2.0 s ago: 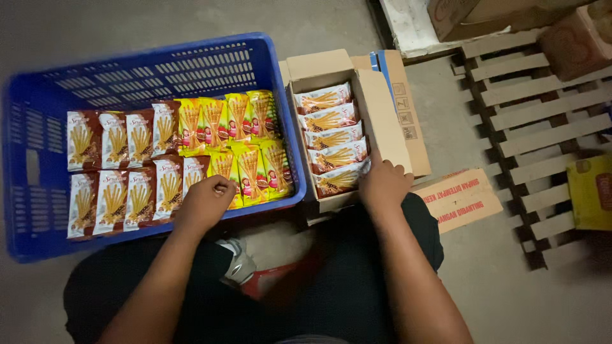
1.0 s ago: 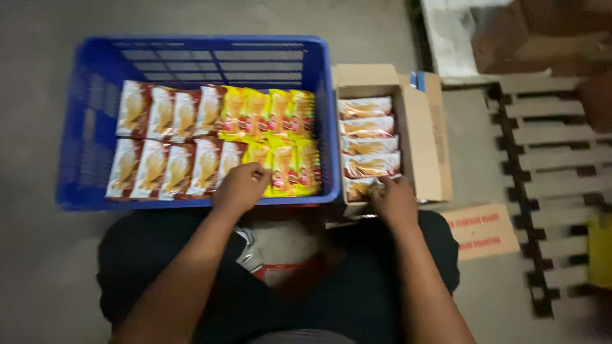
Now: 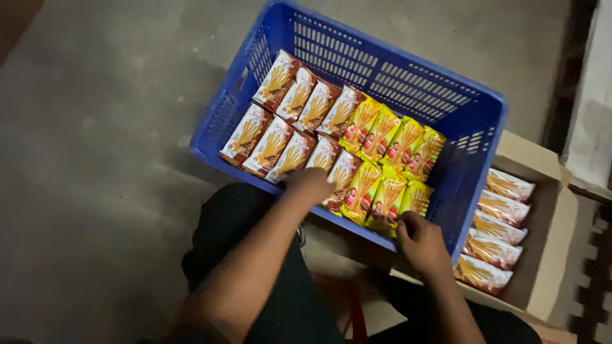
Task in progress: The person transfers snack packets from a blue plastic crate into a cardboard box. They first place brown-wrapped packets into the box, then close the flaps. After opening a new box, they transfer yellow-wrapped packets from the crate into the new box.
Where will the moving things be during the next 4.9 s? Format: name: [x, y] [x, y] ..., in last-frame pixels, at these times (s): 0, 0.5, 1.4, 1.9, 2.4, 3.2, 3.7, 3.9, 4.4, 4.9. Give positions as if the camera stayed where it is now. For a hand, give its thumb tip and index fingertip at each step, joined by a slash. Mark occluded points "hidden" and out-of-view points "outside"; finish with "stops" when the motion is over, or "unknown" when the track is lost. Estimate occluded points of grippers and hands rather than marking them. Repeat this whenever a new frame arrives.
brown and white snack packet: [342, 178] [344, 175] [421, 237] [543, 229] [520, 183] stops
left hand: [335, 187]/[321, 186] [325, 188]/[328, 186] [410, 246]/[412, 228] [409, 241]/[405, 228] [405, 232]/[402, 221] [403, 234]/[402, 224] [409, 232]/[401, 230] [409, 235]/[401, 228] [376, 208]/[383, 199] [265, 156]/[259, 150]
right hand: [400, 225]/[395, 226] [402, 226]/[396, 228] [441, 249]/[444, 237] [555, 247]/[547, 244] [522, 195]/[514, 198] [505, 187]/[493, 179] [480, 201]/[478, 196] [466, 213]/[473, 206] [472, 213]/[482, 208] [474, 218]/[483, 213]

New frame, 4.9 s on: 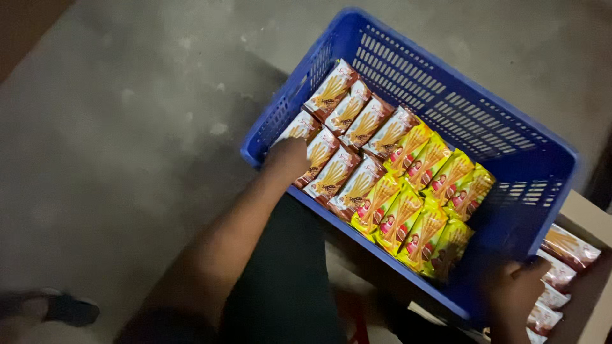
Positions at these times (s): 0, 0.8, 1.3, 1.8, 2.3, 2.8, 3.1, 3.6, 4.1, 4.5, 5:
brown and white snack packet: [318, 155] [393, 217] [470, 310] [575, 343] [557, 265] [559, 268] stops
left hand: [307, 166]/[300, 158] [380, 217]/[381, 210] [465, 314]/[462, 307] [447, 290]/[435, 283] [438, 277]/[430, 275] [432, 277]/[428, 273] [435, 279]/[431, 277] [439, 278]/[432, 279] [451, 293]/[434, 284] [429, 260]/[429, 259] [326, 187]/[311, 175]
right hand: [518, 274]/[528, 270] [521, 273]/[529, 269] [478, 322]/[478, 330] outside [567, 278]/[572, 292] [565, 283]/[595, 296] [538, 280]/[554, 282] [543, 279]/[556, 280] [510, 282]/[512, 276] [513, 285]/[521, 276] [516, 282]/[526, 275]

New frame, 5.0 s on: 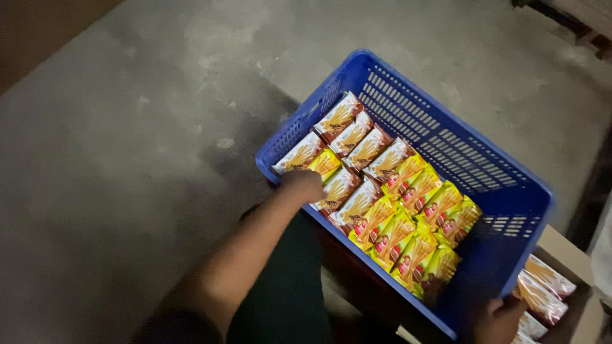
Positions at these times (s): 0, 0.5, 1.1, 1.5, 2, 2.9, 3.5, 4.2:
brown and white snack packet: [337, 189] [338, 177] [417, 209] [478, 331] outside [526, 322] [536, 325] [532, 323]
left hand: [327, 201]/[314, 190] [325, 183]/[317, 181] [375, 209]/[377, 206] [458, 315]/[462, 313] [448, 320]/[428, 306] [438, 308]/[432, 302] [438, 307]/[427, 304] [442, 313]/[427, 307]
right hand: [498, 307]/[508, 302] [502, 307]/[507, 305] [470, 302]/[475, 293] outside outside [530, 338]/[521, 340] [541, 332]/[523, 323] [510, 329]/[502, 323]

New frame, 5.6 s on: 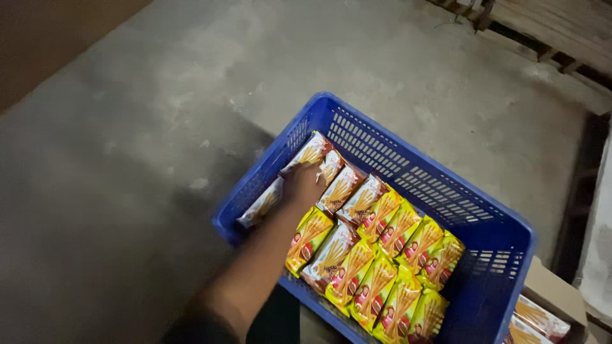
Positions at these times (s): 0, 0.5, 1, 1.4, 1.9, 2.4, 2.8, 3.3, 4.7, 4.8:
brown and white snack packet: [330, 168] [332, 168] [342, 173] [374, 279] outside outside outside outside outside outside
left hand: [322, 180]/[321, 178] [322, 182]/[316, 177] [331, 176]/[333, 173] [363, 279]/[365, 270] outside outside outside outside outside outside

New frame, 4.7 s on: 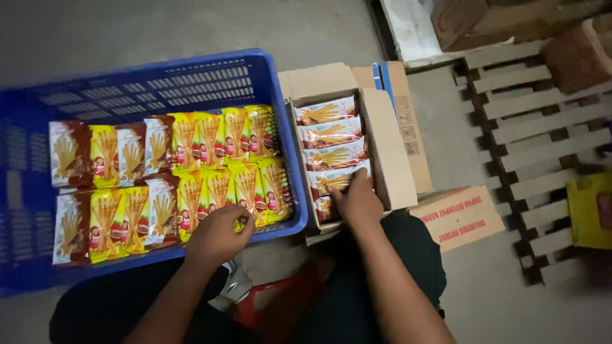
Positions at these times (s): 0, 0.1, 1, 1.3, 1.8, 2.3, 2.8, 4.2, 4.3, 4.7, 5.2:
brown and white snack packet: [163, 210] [163, 210] [163, 210] [162, 206] [124, 201] [170, 177] [253, 220] [342, 203] [344, 203] stops
left hand: [253, 225]/[250, 228] [252, 226]/[247, 226] [147, 229]/[139, 233] [145, 240]/[153, 236] [99, 208]/[109, 210] [107, 208]/[123, 203] [192, 255]/[206, 244] [230, 227]/[233, 225] [233, 230]/[234, 226] [234, 229]/[235, 225] [233, 224]/[234, 223]
right hand: [330, 193]/[356, 186] [336, 194]/[354, 186] [273, 215]/[273, 204] [276, 208]/[275, 204] [277, 208]/[275, 207] [253, 216]/[247, 205] [278, 222]/[282, 217] [359, 202]/[374, 200] [364, 201]/[380, 196] [351, 203]/[357, 205] [335, 205]/[354, 205]

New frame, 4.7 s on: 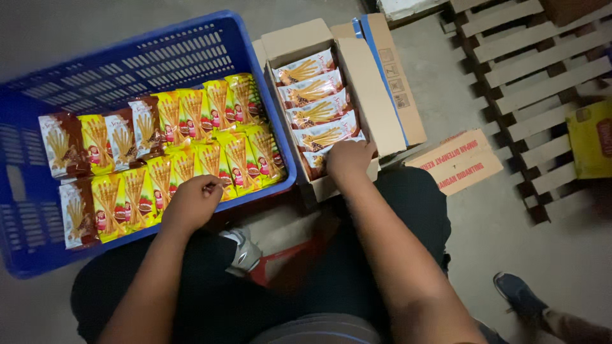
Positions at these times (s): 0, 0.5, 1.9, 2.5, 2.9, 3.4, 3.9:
brown and white snack packet: [145, 126] [145, 126] [152, 123] [158, 119] [211, 152] [277, 180] [353, 106]
left hand: [223, 194]/[224, 191] [220, 189]/[223, 190] [118, 136]/[128, 146] [126, 133]/[128, 134] [163, 171]/[160, 162] [242, 204]/[241, 192] [258, 184]/[253, 192]
right hand: [337, 159]/[344, 160] [319, 161]/[340, 160] [251, 173]/[259, 173] [250, 175]/[260, 178] [234, 174]/[248, 175] [292, 184]/[291, 177] [364, 119]/[368, 121]

